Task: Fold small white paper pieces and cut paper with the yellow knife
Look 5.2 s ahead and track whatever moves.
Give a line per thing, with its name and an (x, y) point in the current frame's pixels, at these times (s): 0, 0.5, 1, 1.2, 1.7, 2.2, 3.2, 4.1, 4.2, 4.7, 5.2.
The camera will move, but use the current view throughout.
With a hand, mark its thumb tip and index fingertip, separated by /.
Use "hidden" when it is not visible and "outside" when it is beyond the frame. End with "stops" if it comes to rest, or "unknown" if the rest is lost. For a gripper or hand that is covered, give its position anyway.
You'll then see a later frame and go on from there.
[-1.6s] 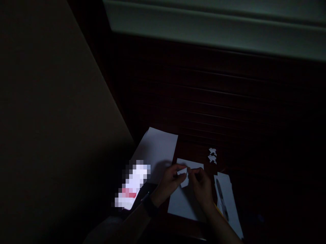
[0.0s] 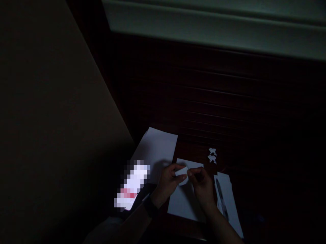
small folded white paper: (182, 174) (183, 174) (185, 176) (185, 176) (185, 175) (185, 175) (185, 181) (185, 184) (186, 174) (192, 168) (192, 165)
left hand: (188, 175)/(186, 168) (188, 176)/(187, 168) (190, 179)/(189, 169) (192, 182)/(189, 167) (190, 175)/(191, 175) (189, 175)/(187, 177) (190, 186)/(186, 175) (190, 194)/(186, 180) (191, 184)/(189, 173) (198, 173)/(194, 161) (196, 170)/(192, 161)
right hand: (191, 172)/(192, 173) (190, 172)/(193, 169) (191, 173)/(196, 172) (193, 172)/(198, 173) (193, 171)/(196, 169) (192, 171)/(193, 168) (187, 190)/(190, 178) (187, 193)/(190, 178) (188, 184)/(192, 170) (193, 178)/(196, 166) (205, 174)/(206, 164)

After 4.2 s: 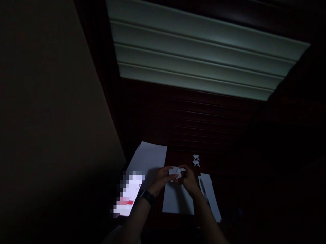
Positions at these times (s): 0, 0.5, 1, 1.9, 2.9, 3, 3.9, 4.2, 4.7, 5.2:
small folded white paper: (175, 172) (179, 167) (179, 165) (175, 164) stops
left hand: (178, 175)/(177, 171) (183, 169)/(180, 162) (181, 166)/(179, 162) (176, 161)/(176, 158) (178, 163)/(176, 157) (179, 165)/(176, 158) (178, 164)/(177, 159) (178, 162)/(177, 158) stops
right hand: (177, 180)/(179, 170) (180, 174)/(182, 166) (188, 169)/(188, 163) (182, 163)/(181, 161) (180, 165)/(180, 164) (181, 164)/(181, 164) (181, 165)/(178, 161) (182, 163)/(179, 162) (182, 164)/(181, 166) (181, 167)/(177, 164)

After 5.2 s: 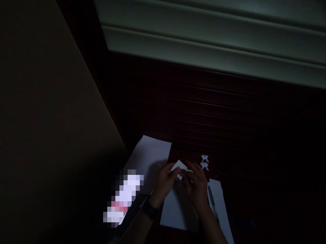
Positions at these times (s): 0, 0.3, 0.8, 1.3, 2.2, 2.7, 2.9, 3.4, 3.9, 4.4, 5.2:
left hand: (180, 168)/(181, 165) (178, 167)/(178, 170) (178, 171)/(179, 173) (180, 171)/(182, 165) (181, 172)/(183, 174) (181, 171)/(182, 175) (181, 172)/(183, 175) (181, 173)/(182, 177) (182, 173)/(184, 176) (182, 173)/(185, 174) (183, 174)/(185, 178)
right hand: (186, 176)/(181, 171) (188, 177)/(179, 169) (189, 180)/(178, 170) (183, 178)/(180, 168) (185, 172)/(183, 170) (186, 171)/(186, 169) (187, 171)/(187, 170) (185, 172)/(185, 171) (189, 171)/(190, 170) (188, 171)/(195, 173) (187, 173)/(194, 163)

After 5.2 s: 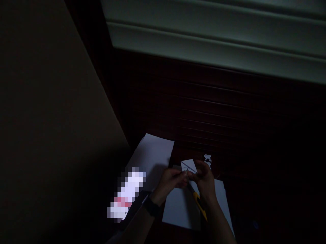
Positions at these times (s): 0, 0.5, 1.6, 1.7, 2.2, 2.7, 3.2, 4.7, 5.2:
left hand: (187, 172)/(189, 177) (186, 172)/(185, 181) (186, 173)/(184, 180) (186, 173)/(185, 180) (187, 174)/(186, 181) (187, 174)/(186, 180) (185, 171)/(187, 177) (179, 166)/(181, 174) (178, 163)/(180, 168)
right hand: (190, 172)/(197, 162) (190, 172)/(193, 162) (189, 172)/(193, 163) (190, 173)/(193, 163) (190, 172)/(193, 163) (191, 171)/(195, 163) (191, 171)/(194, 162) (184, 174)/(181, 167) (183, 175)/(179, 169)

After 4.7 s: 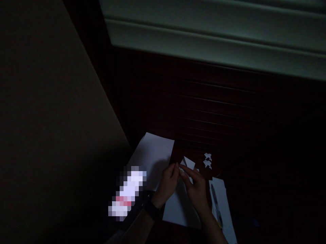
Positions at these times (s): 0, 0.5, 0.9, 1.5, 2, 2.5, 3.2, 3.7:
left hand: (179, 166)/(181, 173) (178, 163)/(180, 167) (179, 165)/(181, 170) (182, 171)/(185, 175) (182, 170)/(184, 174) (184, 173)/(188, 172) (183, 173)/(187, 173) (185, 174)/(188, 178)
right hand: (184, 173)/(181, 166) (183, 174)/(179, 169) (184, 173)/(182, 166) (187, 173)/(185, 167) (191, 169)/(200, 155) (189, 171)/(193, 159) (188, 170)/(193, 160) (191, 170)/(195, 161)

